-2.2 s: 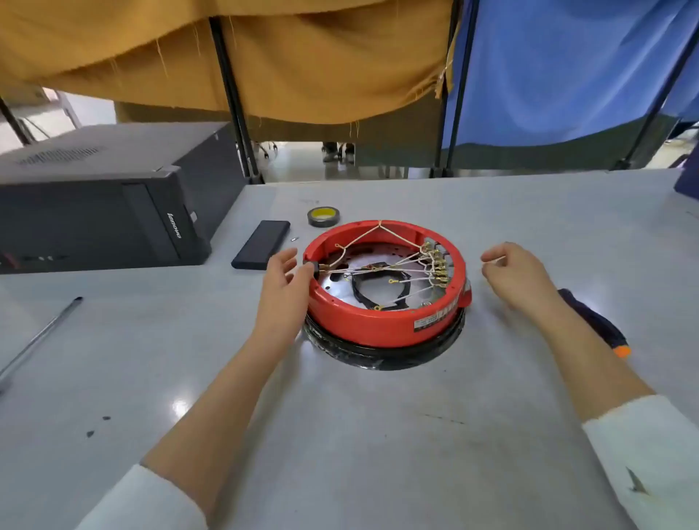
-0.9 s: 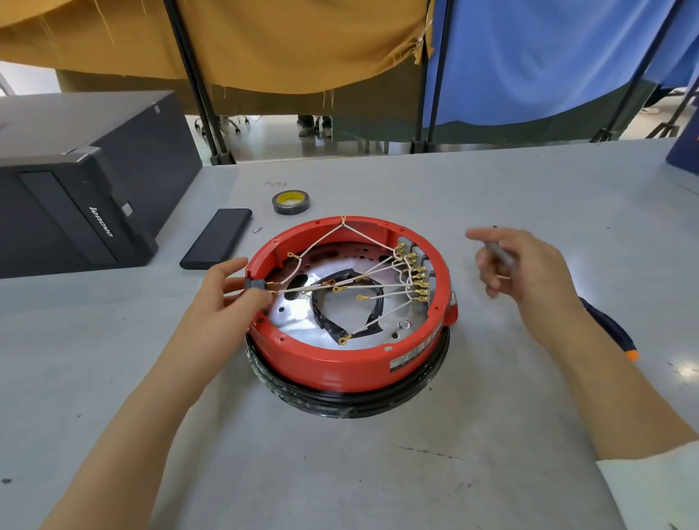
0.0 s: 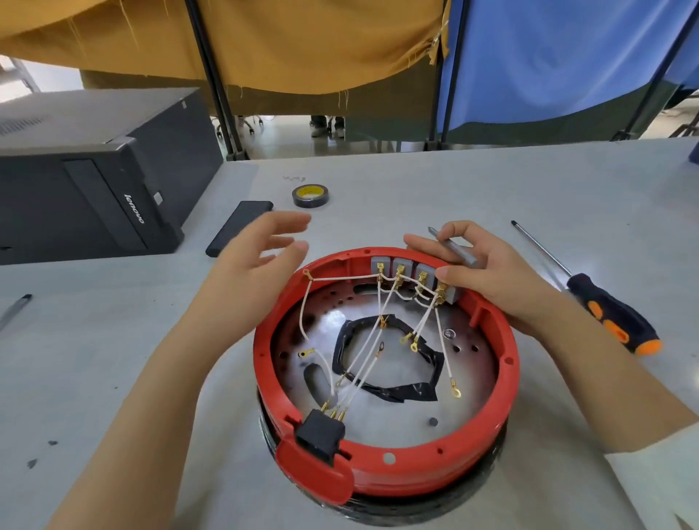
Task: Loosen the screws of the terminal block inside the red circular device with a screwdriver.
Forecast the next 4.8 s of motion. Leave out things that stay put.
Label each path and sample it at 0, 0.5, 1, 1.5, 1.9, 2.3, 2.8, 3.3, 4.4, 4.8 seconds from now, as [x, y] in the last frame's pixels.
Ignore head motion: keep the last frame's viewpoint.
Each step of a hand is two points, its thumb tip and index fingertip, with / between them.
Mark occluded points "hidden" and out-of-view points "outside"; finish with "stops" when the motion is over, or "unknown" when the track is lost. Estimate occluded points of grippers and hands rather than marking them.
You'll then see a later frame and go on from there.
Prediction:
red circular device with wiring: [384, 377] [396, 375] [407, 396] [415, 391] stops
small silver screwdriver: [459, 250] [481, 259] [469, 244] [405, 227] [406, 230] [401, 235] [395, 246] [365, 234] [377, 236] [379, 231]
left hand: [304, 239]/[318, 216] [340, 256]/[354, 253] [360, 273]/[372, 263] [366, 273]/[364, 257] [357, 259]/[361, 262] [359, 278]/[359, 252] [350, 283]/[362, 257] [351, 282]/[366, 262] [349, 281]/[360, 257] [349, 281]/[360, 257]
right hand: [434, 278]/[434, 249] [452, 291]/[457, 254] [434, 245]/[441, 238] [398, 212]/[375, 235] [390, 224]/[374, 237] [377, 235]/[386, 242] [369, 250]/[378, 259] [338, 240]/[355, 245] [354, 238]/[361, 250] [354, 230]/[363, 244]

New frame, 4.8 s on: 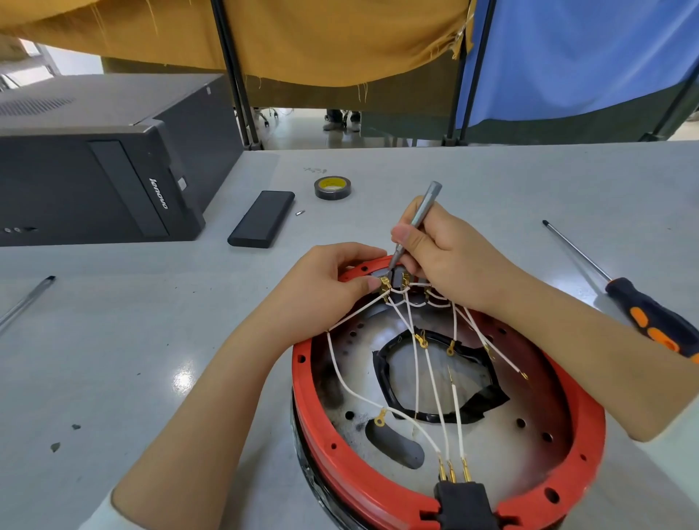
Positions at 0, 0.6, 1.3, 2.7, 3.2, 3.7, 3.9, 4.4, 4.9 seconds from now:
small silver screwdriver: [415, 224] [413, 229] [416, 221] [423, 220] [401, 233] [411, 225] [410, 225] [392, 220] [398, 222]
left hand: [380, 276]/[391, 251] [381, 272]/[393, 254] [385, 271]/[395, 253] [385, 273]/[396, 252] [384, 274]/[403, 261] [387, 271]/[397, 254] [383, 266]/[398, 256] [379, 261]/[401, 255] [379, 261]/[401, 257]
right hand: [388, 222]/[398, 237] [387, 229]/[395, 243] [389, 220]/[396, 235] [401, 216]/[397, 235] [382, 233]/[387, 250] [389, 223]/[389, 240] [386, 225]/[389, 240] [369, 213]/[374, 227] [376, 221]/[380, 239]

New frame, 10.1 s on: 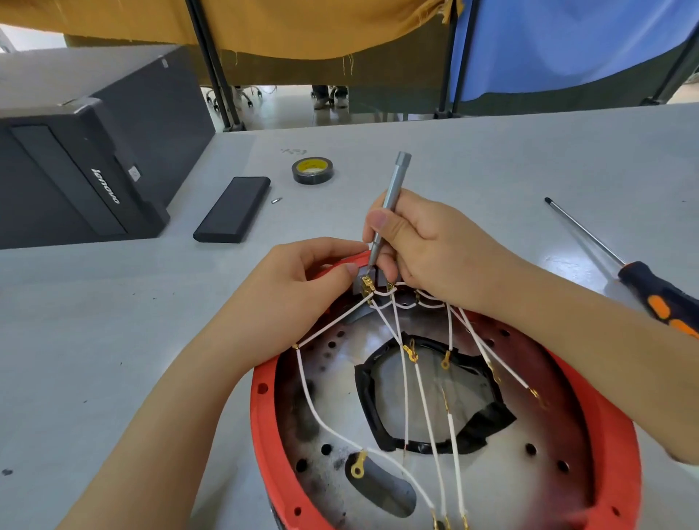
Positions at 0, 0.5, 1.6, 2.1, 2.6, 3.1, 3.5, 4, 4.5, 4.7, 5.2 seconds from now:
red circular device with wiring: [443, 411] [445, 412] [447, 413] [446, 412] [447, 413] [433, 416] [432, 420] stops
small silver screwdriver: [387, 212] [372, 209] [357, 212] [364, 210] [369, 210] [419, 218] [396, 224] [393, 226] [388, 214] [395, 216] [390, 212]
left hand: [359, 259]/[382, 248] [361, 259]/[384, 248] [361, 260]/[385, 250] [363, 261]/[389, 256] [361, 259]/[384, 251] [350, 263]/[374, 253] [369, 244]/[368, 277] [359, 240]/[360, 277] [357, 240]/[362, 268] [357, 241]/[367, 270] [357, 242]/[371, 270]
right hand: [365, 208]/[365, 237] [349, 205]/[355, 238] [335, 206]/[353, 239] [345, 209]/[351, 241] [346, 197]/[353, 236] [390, 212]/[395, 221] [370, 228]/[377, 238] [370, 231]/[375, 237] [361, 209]/[369, 217] [368, 212]/[377, 222] [364, 208]/[375, 219]

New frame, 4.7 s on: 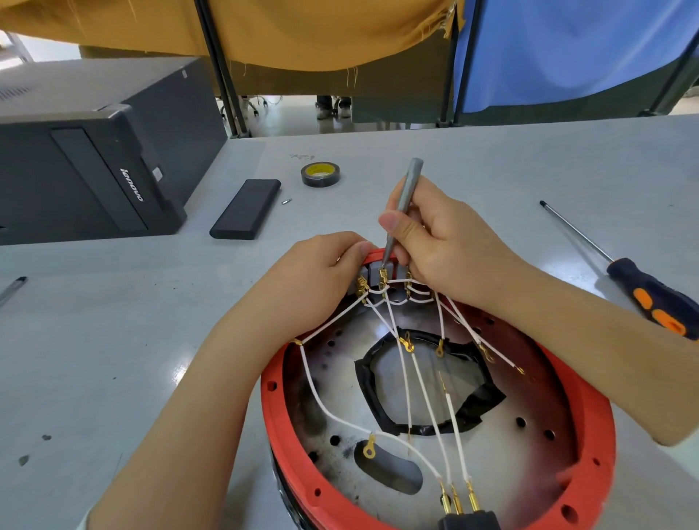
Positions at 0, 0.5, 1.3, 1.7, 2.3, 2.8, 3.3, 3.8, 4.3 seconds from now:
small silver screwdriver: [401, 210] [396, 207] [396, 216] [390, 219] [400, 206] [387, 208] stops
right hand: [376, 206]/[384, 215] [372, 203]/[382, 213] [376, 217]/[381, 226] [367, 223]/[374, 229] [378, 200]/[386, 211] [365, 198]/[375, 210] [369, 206]/[377, 214] [367, 196]/[379, 212] [370, 196]/[380, 211]

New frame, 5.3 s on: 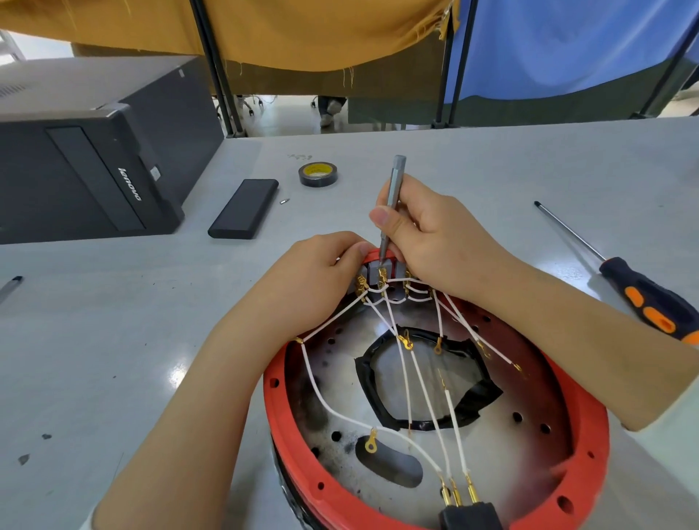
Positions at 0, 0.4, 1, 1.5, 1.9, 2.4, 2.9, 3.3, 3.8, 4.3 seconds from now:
small silver screwdriver: [390, 208] [381, 210] [392, 206] [383, 210] [415, 199] [418, 214] [414, 215] [399, 212] [401, 215] [393, 210]
right hand: [370, 204]/[374, 215] [360, 196]/[373, 218] [372, 200]/[375, 212] [363, 197]/[375, 217] [395, 189]/[398, 206] [398, 206]/[402, 218] [391, 212]/[396, 220] [380, 204]/[385, 221] [377, 219]/[383, 227] [373, 202]/[381, 216]

